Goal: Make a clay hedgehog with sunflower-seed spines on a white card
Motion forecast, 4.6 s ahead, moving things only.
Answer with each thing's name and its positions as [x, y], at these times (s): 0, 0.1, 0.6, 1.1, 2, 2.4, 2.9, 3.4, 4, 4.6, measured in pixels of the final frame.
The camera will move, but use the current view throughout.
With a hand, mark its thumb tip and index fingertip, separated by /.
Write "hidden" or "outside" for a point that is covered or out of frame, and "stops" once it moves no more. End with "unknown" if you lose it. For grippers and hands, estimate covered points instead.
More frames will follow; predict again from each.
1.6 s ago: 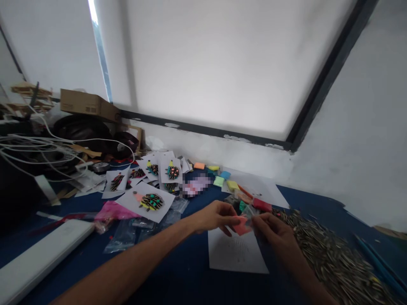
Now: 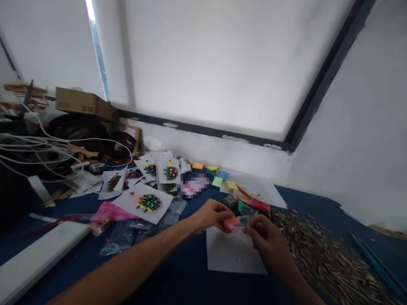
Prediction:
left hand: [238, 215]/[235, 218] [238, 220]/[236, 216] [241, 222]/[239, 222] [243, 223]/[240, 223] [246, 227]/[237, 226] [247, 227]/[235, 226] [246, 224]/[238, 224] [248, 224]/[239, 228] [249, 222]/[241, 220] [248, 225]/[240, 225]
right hand: [246, 225]/[251, 230] [246, 225]/[247, 229] [244, 225]/[239, 221] [238, 227]/[235, 224] [237, 228]/[236, 230] [237, 230]/[236, 232] [241, 226]/[240, 229] [241, 226]/[238, 229] [245, 225]/[244, 232] [243, 226]/[238, 227]

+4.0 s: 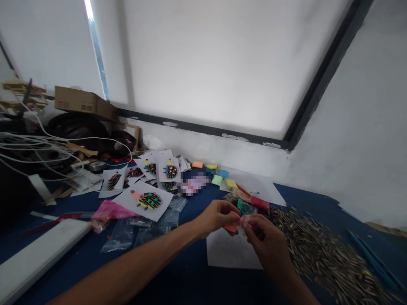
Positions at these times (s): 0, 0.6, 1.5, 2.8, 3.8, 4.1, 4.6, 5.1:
small plastic bag of pink clay: [234, 225] [232, 225] [232, 221] [214, 198] stops
left hand: [248, 219]/[241, 217] [247, 222]/[239, 222] [249, 221]/[235, 217] [218, 199]/[218, 190] [220, 222]/[223, 221] [225, 229]/[223, 226] [218, 222]/[219, 223] [223, 227]/[235, 227]
right hand: [244, 222]/[244, 229] [242, 223]/[238, 224] [242, 223]/[240, 227] [250, 224]/[248, 228] [248, 221]/[244, 219] [243, 224]/[244, 227] [240, 229]/[240, 232] [236, 234]/[234, 240]

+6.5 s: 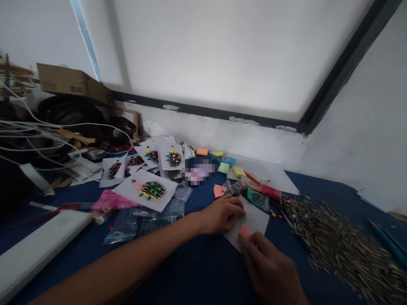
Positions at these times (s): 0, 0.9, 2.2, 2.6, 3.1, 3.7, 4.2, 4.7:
left hand: [235, 217]/[247, 218] [235, 217]/[247, 217] [235, 219]/[244, 223] stops
right hand: [247, 244]/[238, 239] [251, 242]/[244, 241] [256, 247]/[244, 241] [254, 249]/[240, 242] [254, 253]/[241, 244] [256, 250]/[240, 236] [259, 248]/[241, 238] [254, 246]/[241, 241]

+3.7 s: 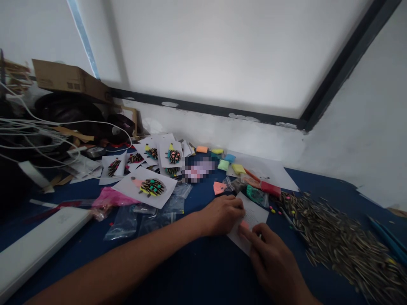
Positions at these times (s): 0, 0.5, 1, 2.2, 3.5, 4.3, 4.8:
left hand: [236, 218]/[240, 220] [236, 217]/[241, 219] [236, 216]/[241, 219] [235, 216]/[246, 217] [232, 215]/[252, 210] [233, 218]/[251, 213] [235, 219]/[251, 216]
right hand: [255, 245]/[239, 232] [258, 244]/[241, 233] [254, 241]/[241, 237] [257, 220]/[256, 229] [249, 225]/[248, 231] [259, 233]/[247, 230] [260, 241]/[247, 233]

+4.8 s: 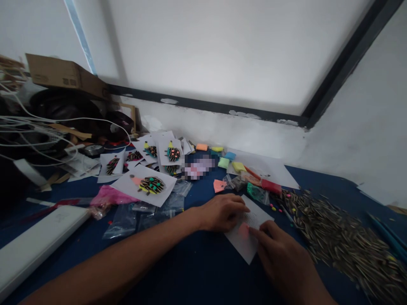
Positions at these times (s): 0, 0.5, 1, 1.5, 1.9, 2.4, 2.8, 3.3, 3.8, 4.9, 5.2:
white card with hedgehog outline: [247, 229] [247, 229] [247, 229] [247, 229] [247, 229] [247, 229] [245, 223] [244, 222] [232, 234] [230, 231] [234, 232]
small piece of pink clay: [244, 231] [244, 231] [242, 230] [243, 231] [243, 230] [244, 227] [244, 227] [244, 227] [231, 237] [220, 233] [225, 233]
left hand: [235, 217]/[252, 214] [238, 217]/[249, 218] [236, 217]/[254, 210] [237, 216]/[255, 208] [236, 216]/[254, 208] [235, 217]/[254, 210] [233, 203]/[233, 200] [232, 204]/[230, 202] [233, 204]/[234, 202] [232, 207]/[235, 209] [239, 210]/[242, 210]
right hand: [261, 239]/[247, 231] [265, 247]/[248, 235] [255, 239]/[242, 231] [258, 230]/[243, 218] [256, 233]/[242, 224] [264, 231]/[246, 217] [269, 233]/[253, 223] [272, 237]/[252, 226] [264, 248]/[243, 243] [262, 230]/[257, 222] [253, 237]/[248, 242]

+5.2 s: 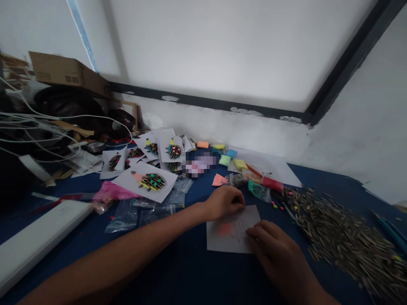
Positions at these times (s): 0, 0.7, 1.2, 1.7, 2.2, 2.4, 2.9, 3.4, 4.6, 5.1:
left hand: [239, 207]/[242, 207] [232, 216]/[246, 215] [226, 261]/[243, 220] [228, 260]/[244, 219] [227, 259]/[245, 218] [227, 259]/[244, 218] [227, 260]/[244, 218] [228, 261]/[244, 219] [226, 257]/[244, 216] [227, 260]/[247, 218]
right hand: [254, 234]/[248, 239] [247, 244]/[232, 236] [245, 248]/[229, 237] [242, 250]/[227, 238] [244, 245]/[229, 236] [244, 244]/[231, 236] [241, 247]/[227, 241] [242, 240]/[233, 232] [230, 232]/[224, 238] [234, 229]/[226, 230]

